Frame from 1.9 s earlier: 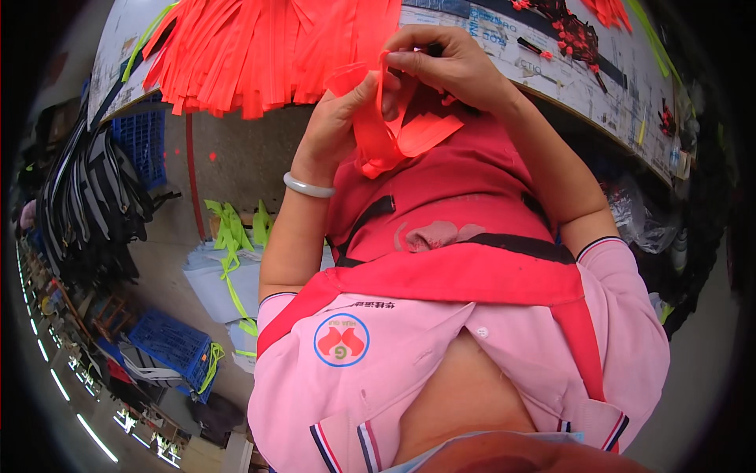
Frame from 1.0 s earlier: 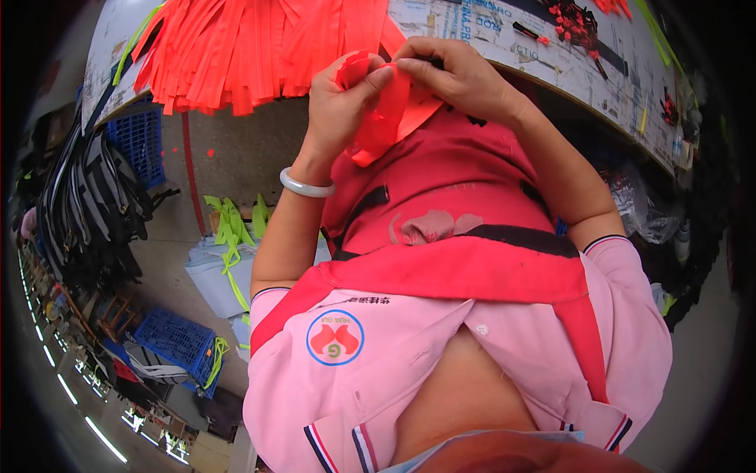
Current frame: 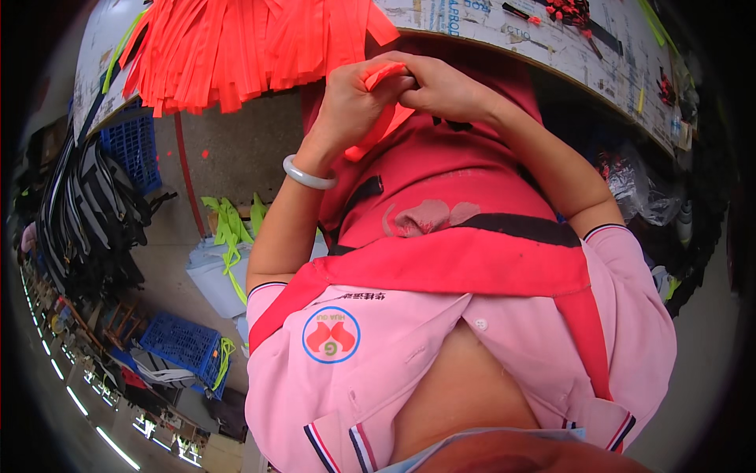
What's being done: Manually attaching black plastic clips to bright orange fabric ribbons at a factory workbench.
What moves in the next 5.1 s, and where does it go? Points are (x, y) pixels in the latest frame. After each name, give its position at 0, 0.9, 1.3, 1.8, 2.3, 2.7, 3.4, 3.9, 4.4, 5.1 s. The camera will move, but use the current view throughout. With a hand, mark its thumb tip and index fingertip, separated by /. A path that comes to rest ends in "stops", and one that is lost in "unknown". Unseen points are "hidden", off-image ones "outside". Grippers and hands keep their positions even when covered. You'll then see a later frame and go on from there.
bunch of orange ribbons: (380, 114) (378, 115) (373, 111) (376, 116) (370, 115) (361, 120) (355, 128) (355, 129) (364, 125) (367, 125)
handful of black clips: (451, 123) (453, 93) (444, 102) (444, 106) (444, 95) (446, 98) (446, 118) (448, 119) (442, 116) (424, 118)
black plastic clip: hidden (409, 68) (412, 83) (414, 86) (410, 77) (380, 102) (382, 111) (389, 116) (398, 100) (394, 112)
left hand: (407, 84)/(410, 73) (397, 89)/(397, 81) (377, 76)/(385, 64) (386, 80)/(390, 77) (376, 77)/(381, 70) (366, 76)/(373, 69) (365, 85)/(374, 80) (367, 90)/(376, 86) (376, 89)/(380, 83) (382, 91)/(385, 79)
right hand: (400, 92)/(377, 70) (414, 45)/(393, 56) (399, 65)/(395, 69) (398, 65)/(393, 70) (400, 56)/(409, 77) (399, 61)/(394, 65) (393, 92)/(396, 91) (392, 94)/(393, 94) (394, 73)/(388, 70) (384, 92)/(384, 77)

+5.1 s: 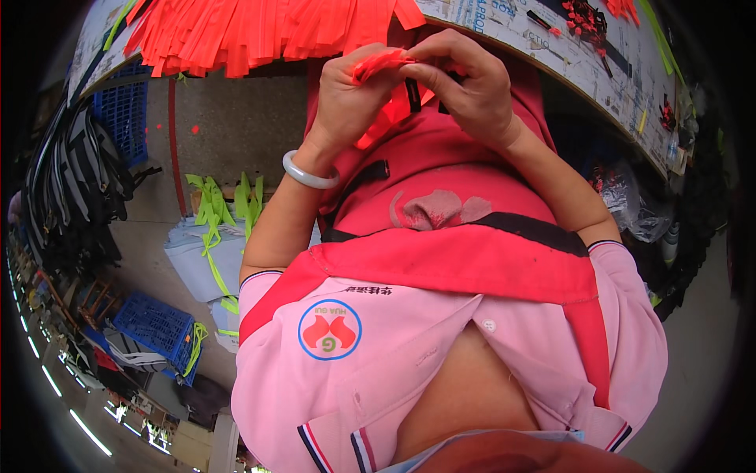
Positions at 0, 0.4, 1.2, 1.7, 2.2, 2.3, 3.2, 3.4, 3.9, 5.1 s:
bunch of orange ribbons: (385, 104) (386, 107) (403, 101) (401, 104) (391, 84) (361, 88) (377, 92) (371, 81) (386, 72) (397, 98)
handful of black clips: (446, 104) (445, 107) (463, 105) (456, 107) hidden hidden hidden hidden hidden (472, 89)
black plastic clip: (413, 95) (413, 98) (436, 98) (428, 101) (407, 58) (400, 47) (395, 70) hidden hidden hidden
orange fabric ribbon: hidden hidden hidden hidden (421, 68) outside outside outside outside hidden
left hand: (404, 72)/(408, 60) (401, 78)/(406, 72) (430, 69)/(431, 74) (423, 75)/(427, 75) (421, 51)/(424, 45) (338, 24)/(346, 22) (388, 47)/(395, 47) (359, 27)/(383, 33) (385, 30)/(385, 30) (425, 74)/(424, 78)
right hand: (410, 72)/(412, 57) (407, 78)/(407, 63) (433, 68)/(433, 59) (429, 75)/(430, 65) (406, 92)/(405, 87) (406, 22)/(403, 23) (381, 35)/(383, 38) (397, 27)/(393, 26) (414, 34)/(412, 38) (420, 44)/(408, 50)

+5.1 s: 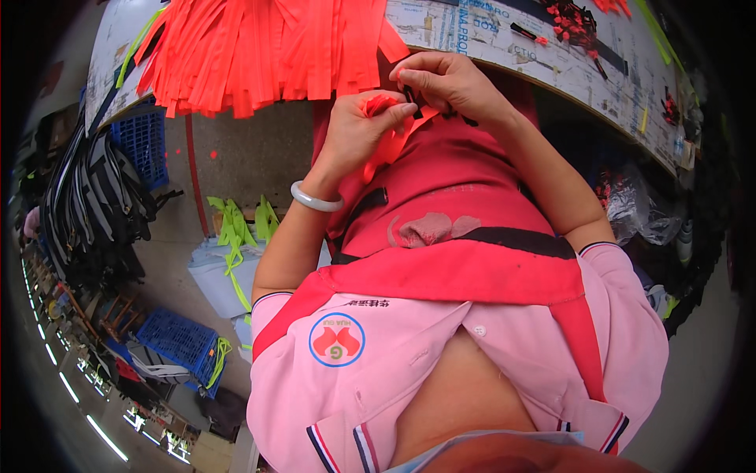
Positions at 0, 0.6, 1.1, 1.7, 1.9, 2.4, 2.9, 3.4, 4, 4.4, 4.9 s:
bunch of orange ribbons: (387, 132) (386, 119) (386, 124) (374, 124) (374, 126) (368, 131) (367, 135) (367, 138) (374, 132) (374, 139) (375, 141)
handful of black clips: (458, 116) (454, 116) (451, 122) (455, 114) (452, 119) (454, 132) (450, 128) (452, 126) (442, 132) hidden hidden
black plastic clip: (411, 99) (420, 94) (420, 103) (402, 93) (401, 103) (394, 114) (392, 117) (390, 121) (407, 97) (401, 119) (399, 126)
left hand: (412, 107)/(411, 111) (392, 82)/(398, 75) (393, 90)/(402, 84) (378, 80)/(386, 74) (379, 83)/(387, 78) (371, 85)/(383, 84) (372, 91)/(382, 90) (373, 95)/(381, 94) (379, 92)/(386, 89) (384, 104)/(387, 91) (389, 110)/(395, 101)
right hand: (404, 78)/(395, 84) (408, 67)/(396, 70) (398, 78)/(401, 82) (408, 63)/(407, 68) (401, 78)/(396, 81) (398, 92)/(400, 91) (396, 95)/(399, 97) (395, 92)/(398, 94) (393, 75)/(388, 77) (388, 106)/(389, 91) (390, 111)/(389, 99)

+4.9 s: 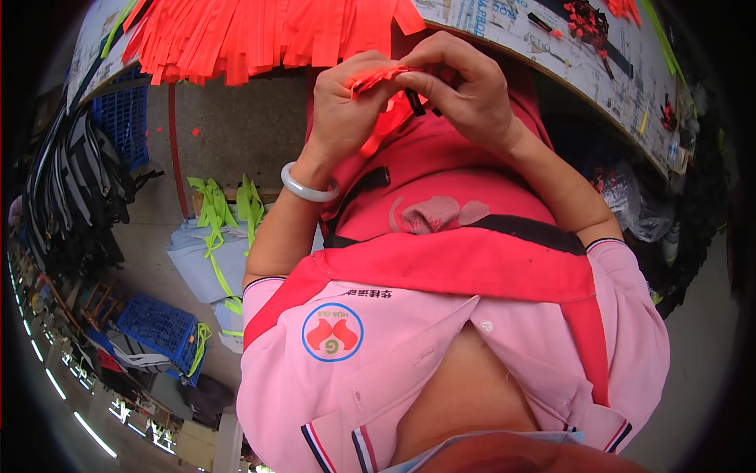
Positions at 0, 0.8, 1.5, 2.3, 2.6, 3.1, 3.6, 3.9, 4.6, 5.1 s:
bunch of orange ribbons: (387, 114) (389, 109) (388, 110) (436, 89) (440, 96) (438, 97) (393, 78) (360, 101) (371, 81) (387, 94)
handful of black clips: hidden hidden hidden hidden hidden (504, 107) (502, 30) outside (447, 113) hidden
black plastic clip: (415, 101) (413, 100) (411, 94) (462, 58) (448, 55) (436, 62) (405, 115) outside hidden hidden
orange fabric ribbon: hidden hidden hidden (463, 77) (457, 88) (467, 82) (423, 55) outside stops
left hand: (404, 82)/(411, 73) (407, 80)/(413, 68) (404, 66)/(405, 62) (445, 37)/(455, 45) (450, 46)/(455, 47) (448, 48)/(453, 48) (406, 8)/(412, 9) (303, 37)/(311, 36) (373, 23)/(379, 4) (388, 46)/(392, 58)
right hand: (408, 83)/(407, 70) (411, 79)/(411, 67) (415, 74)/(418, 65) (467, 35)/(465, 42) (455, 33)/(461, 37) (462, 46)/(460, 60) (423, 104)/(414, 95) unknown

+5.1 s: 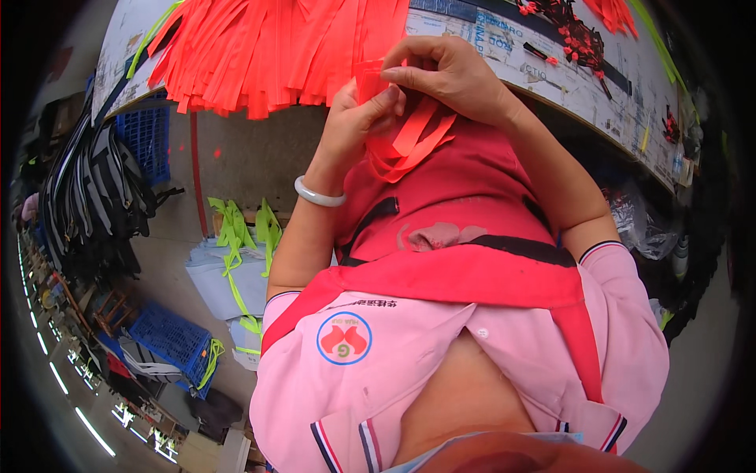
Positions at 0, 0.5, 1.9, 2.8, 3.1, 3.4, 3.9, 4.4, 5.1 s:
bunch of orange ribbons: (392, 132) (390, 139) (385, 135) (394, 130) (407, 130) (394, 145) (422, 145) (391, 142) (395, 143)
handful of black clips: hidden hidden hidden (450, 145) (437, 144) (451, 110) (489, 88) (463, 147) (469, 143)
black plastic clip: hidden hidden hidden hidden hidden hidden (456, 110) (386, 78) (391, 67)
left hand: (392, 87)/(396, 98) (395, 91)/(401, 102) (371, 86)/(388, 79) (384, 114)/(390, 100) (414, 117)/(412, 106) (405, 111)/(409, 109) (452, 133)/(446, 135) (394, 101)/(397, 103) (399, 106)/(407, 104)
right hand: (393, 73)/(388, 75) (390, 86)/(386, 81) (407, 91)/(402, 79) (407, 106)/(411, 121) (392, 111)/(397, 121) (420, 52)/(419, 70) (499, 42)/(462, 40) (404, 110)/(402, 111) (417, 98)/(406, 97)

